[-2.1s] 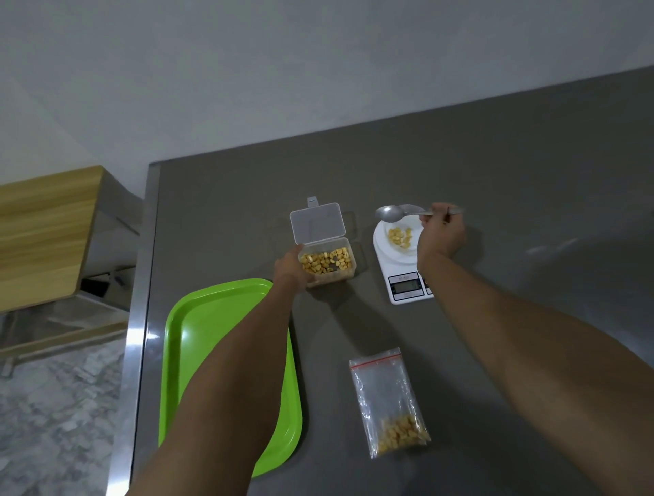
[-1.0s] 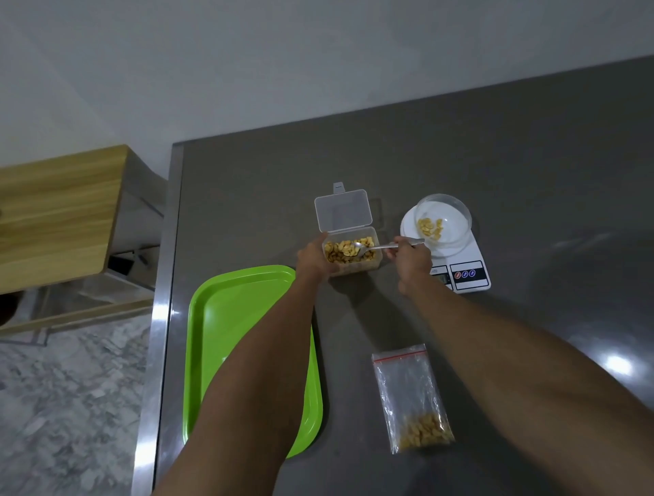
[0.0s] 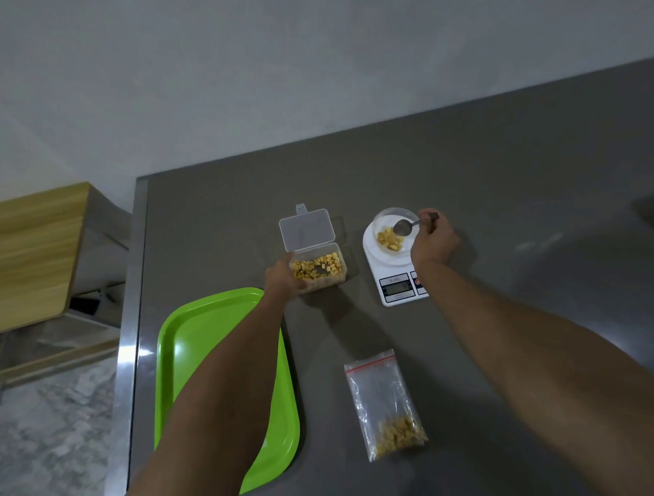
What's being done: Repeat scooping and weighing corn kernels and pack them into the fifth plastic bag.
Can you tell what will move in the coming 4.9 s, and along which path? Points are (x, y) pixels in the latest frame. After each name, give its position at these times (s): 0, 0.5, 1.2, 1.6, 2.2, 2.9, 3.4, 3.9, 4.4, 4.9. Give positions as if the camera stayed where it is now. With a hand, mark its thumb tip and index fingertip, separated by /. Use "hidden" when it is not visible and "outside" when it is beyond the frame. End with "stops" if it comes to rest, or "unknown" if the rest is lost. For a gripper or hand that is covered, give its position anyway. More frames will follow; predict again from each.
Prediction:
metal spoon: (414, 223) (356, 227) (343, 263) stops
clear zip bag with red seal: hidden hidden hidden (236, 415) (253, 415) (320, 323) (344, 311) (351, 308) (356, 323) (343, 336)
left hand: (308, 284)/(291, 254) (306, 283)/(293, 253) (301, 291)/(287, 272) (217, 380)/(210, 355) (223, 399)/(224, 393) (303, 329)/(301, 317) (341, 306)/(345, 303) (335, 300)/(332, 295) (330, 311)/(341, 291) (328, 292)/(329, 299)
right hand: (430, 218)/(420, 217) (381, 213)/(373, 215) (348, 271)/(355, 278) (263, 355)/(261, 359) (248, 381)/(249, 386) (322, 296)/(321, 302) (350, 290)/(353, 299) (365, 285)/(365, 291) (368, 287)/(362, 290) (358, 316)/(352, 300)

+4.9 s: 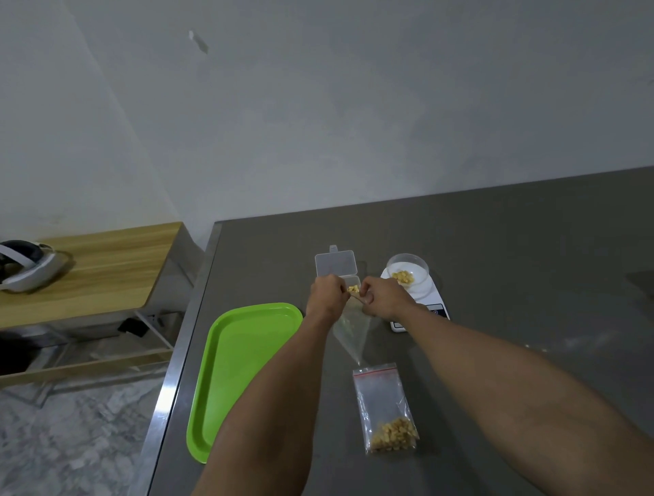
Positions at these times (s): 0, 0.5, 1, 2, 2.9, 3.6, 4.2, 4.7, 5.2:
round clear plastic bowl: (408, 272) (408, 272) (408, 272) (413, 272) (342, 239) (319, 230) (355, 237) (408, 263) (406, 272)
clear zip bag with red seal: (353, 326) (345, 314) (339, 314) (365, 310) (323, 287) (318, 283) (327, 281) (356, 292) (359, 298)
left hand: (345, 294)/(345, 299) (327, 300)/(338, 289) (352, 323)/(346, 298) (376, 319)/(368, 294) (343, 280)/(321, 266) (341, 262)/(315, 254) (346, 273)/(325, 259) (369, 292)/(351, 279) (371, 297)/(356, 284)
right hand: (365, 311)/(362, 299) (363, 298)/(355, 297) (360, 297)/(355, 296) (418, 286)/(428, 280) (356, 239)/(364, 220) (333, 239)/(329, 202) (373, 241)/(382, 226) (414, 280)/(416, 280) (414, 282)/(419, 286)

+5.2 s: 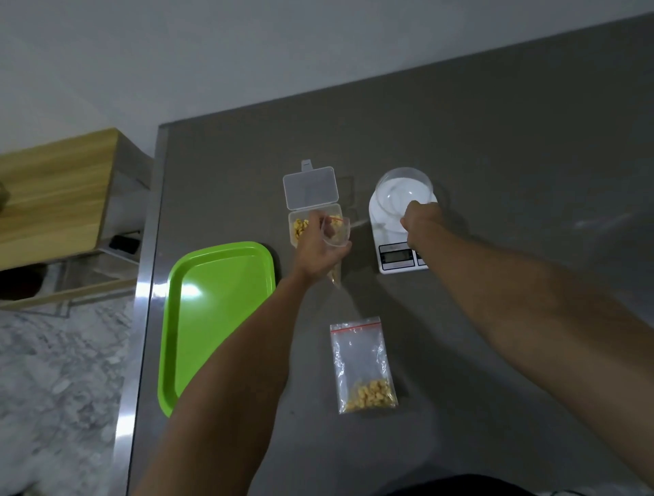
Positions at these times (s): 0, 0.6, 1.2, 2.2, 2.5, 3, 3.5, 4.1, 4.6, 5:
clear zip bag with red seal: (335, 245) (302, 265) (284, 267) (296, 260) (308, 264) (323, 255) (328, 250) (340, 282) (361, 371) (364, 366)
left hand: (351, 244)/(332, 227) (326, 263)/(302, 234) (272, 262)/(265, 261) (281, 231)/(280, 228) (296, 231)/(291, 232) (301, 232)/(294, 239) (293, 236)/(296, 225) (321, 283)/(321, 293) (335, 365)/(338, 372) (334, 359)/(334, 369)
right hand: (412, 209)/(420, 209) (305, 233)/(315, 223) (299, 240)/(291, 235) (293, 226)/(295, 220) (301, 228)/(301, 225) (344, 209)/(340, 214) (357, 209)/(350, 217) (359, 270)/(354, 276) (380, 361)/(377, 366) (376, 350)/(381, 353)

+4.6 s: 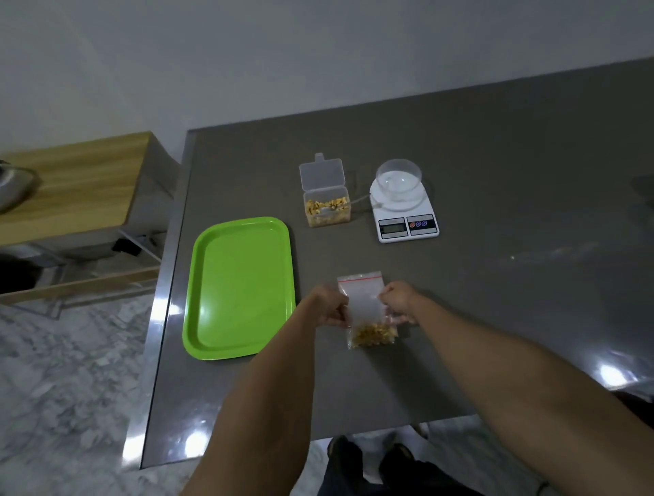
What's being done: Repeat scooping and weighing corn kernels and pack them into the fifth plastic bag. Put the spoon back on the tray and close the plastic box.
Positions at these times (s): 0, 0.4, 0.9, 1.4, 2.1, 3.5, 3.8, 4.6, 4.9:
metal spoon: (347, 205) (347, 205) (347, 205) (347, 205) (328, 209) (269, 261) (266, 250) stops
clear zip bag with red seal: (366, 310) (368, 310) (361, 285) stops
left hand: (344, 305)/(348, 307) (343, 303)/(343, 310) (315, 263)/(313, 268) (260, 233)/(259, 221) (247, 255)/(244, 234) (247, 258)/(244, 237) (246, 260)/(245, 237) (319, 212)/(310, 201) (315, 217)/(314, 199)
right hand: (382, 301)/(380, 301) (378, 296)/(382, 299) (379, 275)/(379, 272) (341, 213)/(339, 214) (331, 204)/(335, 207) (266, 256)/(266, 257) (266, 252)/(270, 257) (342, 185)/(349, 182) (347, 163)/(339, 177)

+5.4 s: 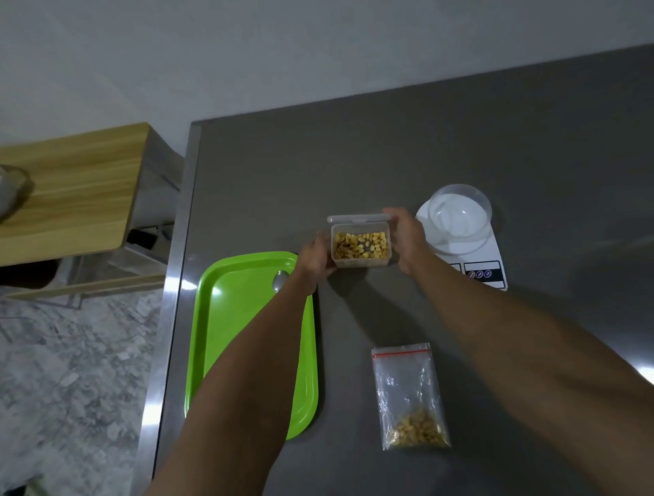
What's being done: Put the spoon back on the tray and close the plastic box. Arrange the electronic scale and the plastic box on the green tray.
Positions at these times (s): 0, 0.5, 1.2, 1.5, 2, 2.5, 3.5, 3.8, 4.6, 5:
round clear plastic bowl: (459, 213) (459, 213) (459, 213) (459, 213) (459, 213) (459, 213) (459, 213) (459, 213) (441, 217) (432, 218)
left hand: (323, 233)/(338, 242) (347, 247)/(337, 244) (343, 242)/(335, 251) (349, 279)/(345, 284) (432, 300)/(417, 273) (447, 308)/(421, 276) (441, 308)/(427, 271) (432, 298)/(430, 271) (366, 264)/(364, 219) (353, 273)/(347, 221)
right hand: (387, 217)/(378, 219) (364, 266)/(371, 228) (373, 272)/(378, 227) (397, 288)/(409, 248) (473, 301)/(496, 271) (474, 299)/(479, 271) (473, 303)/(476, 275) (481, 286)/(479, 272) unknown

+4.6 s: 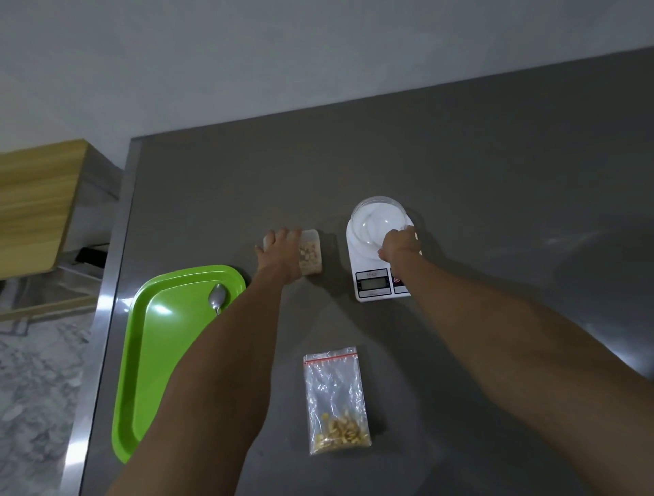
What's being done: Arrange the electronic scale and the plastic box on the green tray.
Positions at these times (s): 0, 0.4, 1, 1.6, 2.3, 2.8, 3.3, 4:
clear hinged plastic box of corn: (298, 252) (279, 261) (172, 299) stops
round clear plastic bowl: (365, 225) (356, 227) (222, 255) (186, 259) (153, 285) stops
left hand: (300, 273)/(297, 230) (282, 283)/(275, 233) (167, 325)/(167, 271) (170, 322)/(169, 273) (168, 322)/(145, 279) (157, 328)/(138, 313) (250, 316)/(253, 315) (359, 277)/(358, 263)

